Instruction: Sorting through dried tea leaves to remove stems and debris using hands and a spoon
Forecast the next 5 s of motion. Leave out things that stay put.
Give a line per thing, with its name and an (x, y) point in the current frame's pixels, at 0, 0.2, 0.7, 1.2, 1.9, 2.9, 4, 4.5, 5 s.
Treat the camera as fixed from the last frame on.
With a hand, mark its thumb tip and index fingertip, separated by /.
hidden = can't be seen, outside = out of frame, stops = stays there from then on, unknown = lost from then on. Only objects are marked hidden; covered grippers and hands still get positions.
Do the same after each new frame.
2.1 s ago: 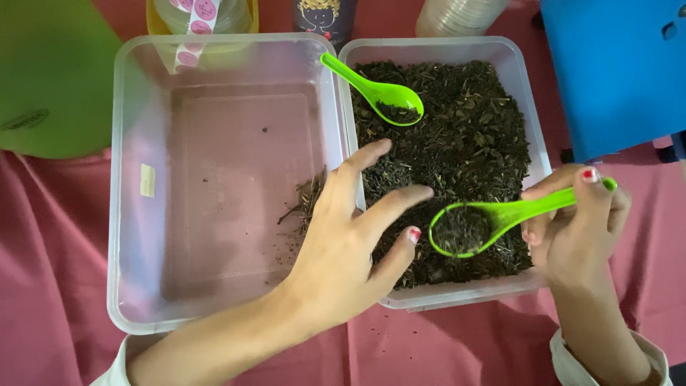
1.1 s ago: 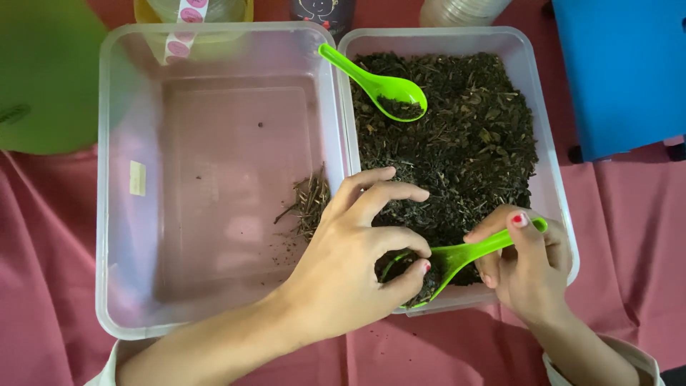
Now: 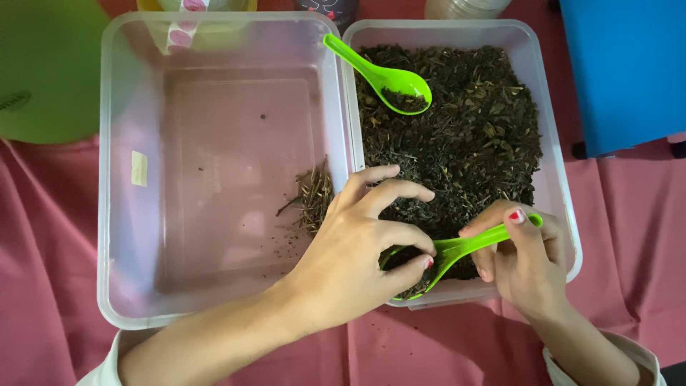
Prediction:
green plastic soup spoon: (457, 249) (457, 249) (455, 248) (454, 247) (455, 244) (475, 222) (468, 222) stops
left hand: (427, 257)/(430, 258) (429, 252)/(434, 251) (423, 229)/(436, 230) (388, 205)/(399, 189) (361, 197)/(357, 201) (405, 239)/(407, 229) (410, 229)/(414, 232) (410, 231)/(426, 233) (407, 228)/(418, 228)
right hand: (507, 209)/(466, 236) (507, 210)/(466, 237) (509, 210)/(467, 234) (512, 207)/(469, 236) (515, 207)/(473, 232) (544, 191)/(497, 214) (536, 192)/(490, 214) stops

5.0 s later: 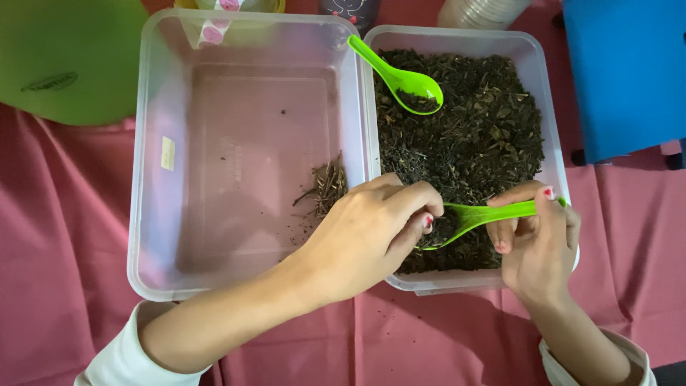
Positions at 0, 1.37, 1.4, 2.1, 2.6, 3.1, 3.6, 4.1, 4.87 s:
green plastic soup spoon: (475, 216) (483, 215) (483, 214) (483, 213) (483, 215) (482, 213) (492, 201) (488, 205) (508, 153)
left hand: (421, 216)/(432, 215) (453, 233)/(454, 252) (451, 231)/(452, 252) (394, 198)/(434, 199) (315, 214)/(330, 203) (398, 223)/(423, 192) (427, 235)/(442, 178) (388, 219)/(424, 168) (384, 224)/(404, 215)
right hand: (540, 189)/(494, 207) (549, 186)/(498, 206) (550, 185)/(499, 206) (555, 186)/(507, 203) (552, 190)/(506, 207) (551, 186)/(505, 206) (555, 203)/(514, 203) (510, 258)/(503, 232) (508, 176)/(507, 169)

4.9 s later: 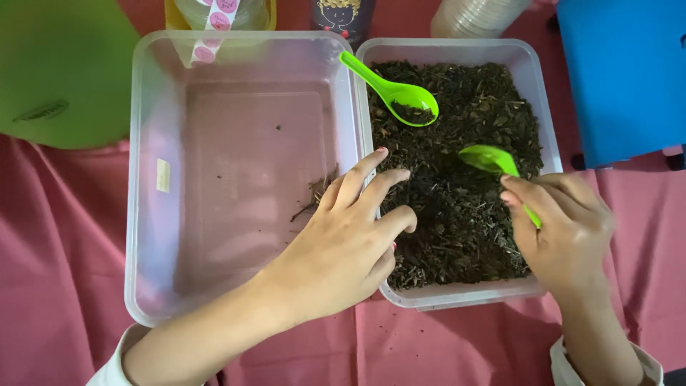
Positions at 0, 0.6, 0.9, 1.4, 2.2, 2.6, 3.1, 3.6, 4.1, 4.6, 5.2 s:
green plastic soup spoon: (506, 166) (562, 218) (572, 197) (567, 234) (550, 237) (568, 244) (535, 239) (524, 203) (530, 183) (522, 188) (524, 190)
left hand: (382, 244)/(402, 234) (391, 256)/(403, 240) (397, 258)/(410, 238) (401, 264)/(407, 235) (429, 278)/(416, 222) (429, 277)/(414, 222) (431, 278)/(417, 222) (430, 280)/(418, 222) (440, 275)/(433, 212) stops
right hand: (506, 189)/(505, 182) (622, 230)/(581, 224) (634, 231)/(605, 208) (602, 221)/(577, 233) (536, 195)/(546, 215) (562, 206)/(562, 220) (532, 181)/(530, 219) (580, 156)/(538, 171) (612, 170)/(568, 163) (613, 193)/(566, 178) (602, 222)/(564, 191)

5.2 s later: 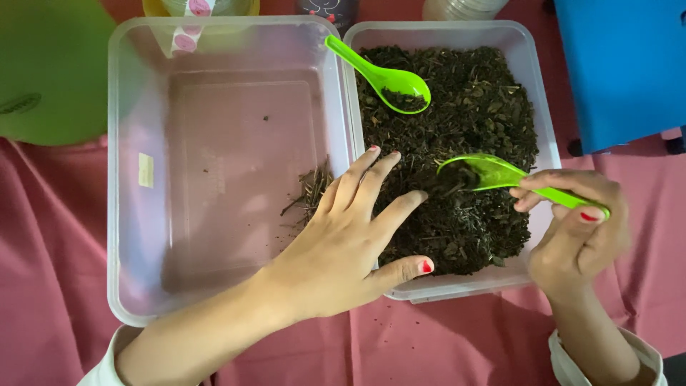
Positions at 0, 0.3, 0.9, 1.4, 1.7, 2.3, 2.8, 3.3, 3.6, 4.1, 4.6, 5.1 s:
green plastic soup spoon: (514, 178) (516, 179) (529, 166) (501, 179) (497, 184) (532, 188) (532, 201) (503, 212) (492, 212) (492, 213) (502, 206) (501, 209)
small brown tea stem: hidden hidden hidden hidden hidden hidden (465, 223) (428, 230) (417, 231) hidden hidden hidden
left hand: (430, 265)/(422, 199) (429, 265)/(422, 200) (428, 266)/(419, 200) (429, 265)/(419, 201) (427, 267)/(419, 202) (427, 268)/(420, 205) (427, 269)/(424, 215) (414, 244)/(399, 236) (414, 246)/(396, 244) (408, 260)/(386, 251) (399, 270)/(388, 264) (406, 270)/(376, 253)
right hand: (594, 209)/(556, 178) (596, 204)/(564, 177) (529, 237)/(518, 204) (524, 219)/(502, 199) (551, 185)/(520, 174) (628, 169)/(574, 170) (629, 164)/(572, 168) (602, 189)/(552, 186) (592, 192)/(540, 190) (593, 194)/(542, 189) (603, 194)/(555, 183) (602, 199)/(555, 187)

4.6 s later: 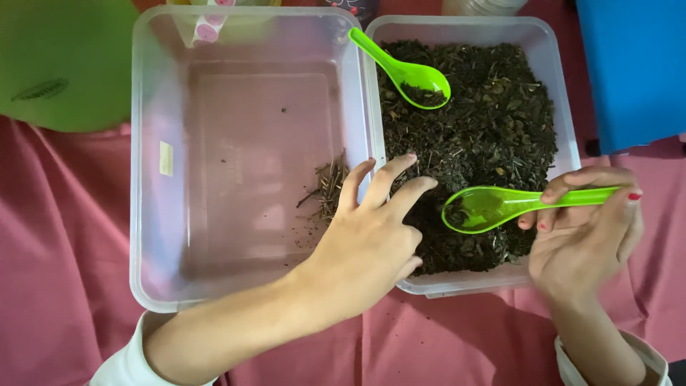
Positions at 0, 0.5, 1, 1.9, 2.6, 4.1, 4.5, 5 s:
green plastic soup spoon: (521, 202) (519, 204) (519, 202) (518, 203) (520, 204) (554, 187) (472, 190) (474, 208)
left hand: (415, 263)/(404, 256) (422, 262)/(392, 245) (416, 268)/(400, 245) (408, 264)/(396, 252) (350, 196)/(331, 197) (425, 263)/(425, 246) (406, 266)/(418, 260) (415, 207)/(428, 205)
right hand: (627, 190)/(576, 180) (625, 196)/(575, 184) (626, 197)/(575, 182) (621, 195)/(574, 179) (626, 198)/(576, 185) (600, 227)/(573, 197) (511, 245)/(480, 229) (513, 265)/(484, 244)

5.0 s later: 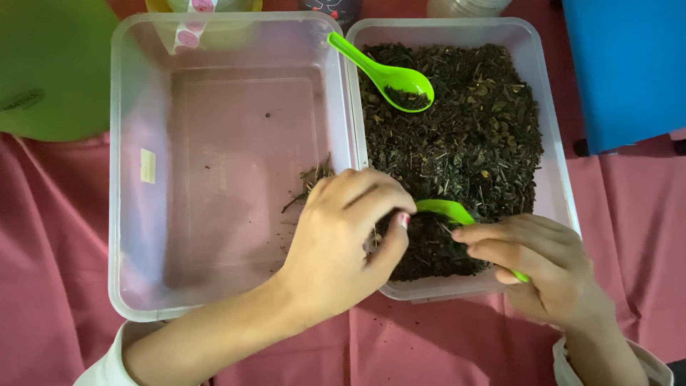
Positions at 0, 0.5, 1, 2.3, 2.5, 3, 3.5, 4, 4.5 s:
green plastic soup spoon: (459, 214) (459, 229) (521, 195) (568, 110) (574, 132) (482, 152) (439, 154) (448, 143) (453, 178)
left hand: (397, 215)/(409, 214) (372, 205)/(392, 185) (404, 228)/(411, 225) (412, 255)/(402, 249) (413, 255)/(403, 250) (414, 256)/(405, 248) (382, 210)/(391, 225) (369, 221)/(390, 219) (365, 221)/(392, 214)
right hand: (497, 273)/(470, 251) (485, 263)/(478, 269) (549, 195)/(530, 195) (584, 167)/(559, 137) (599, 177)/(569, 159) (529, 209)/(477, 168) (505, 184)/(448, 173) (527, 189)/(474, 166) (511, 204)/(462, 193)

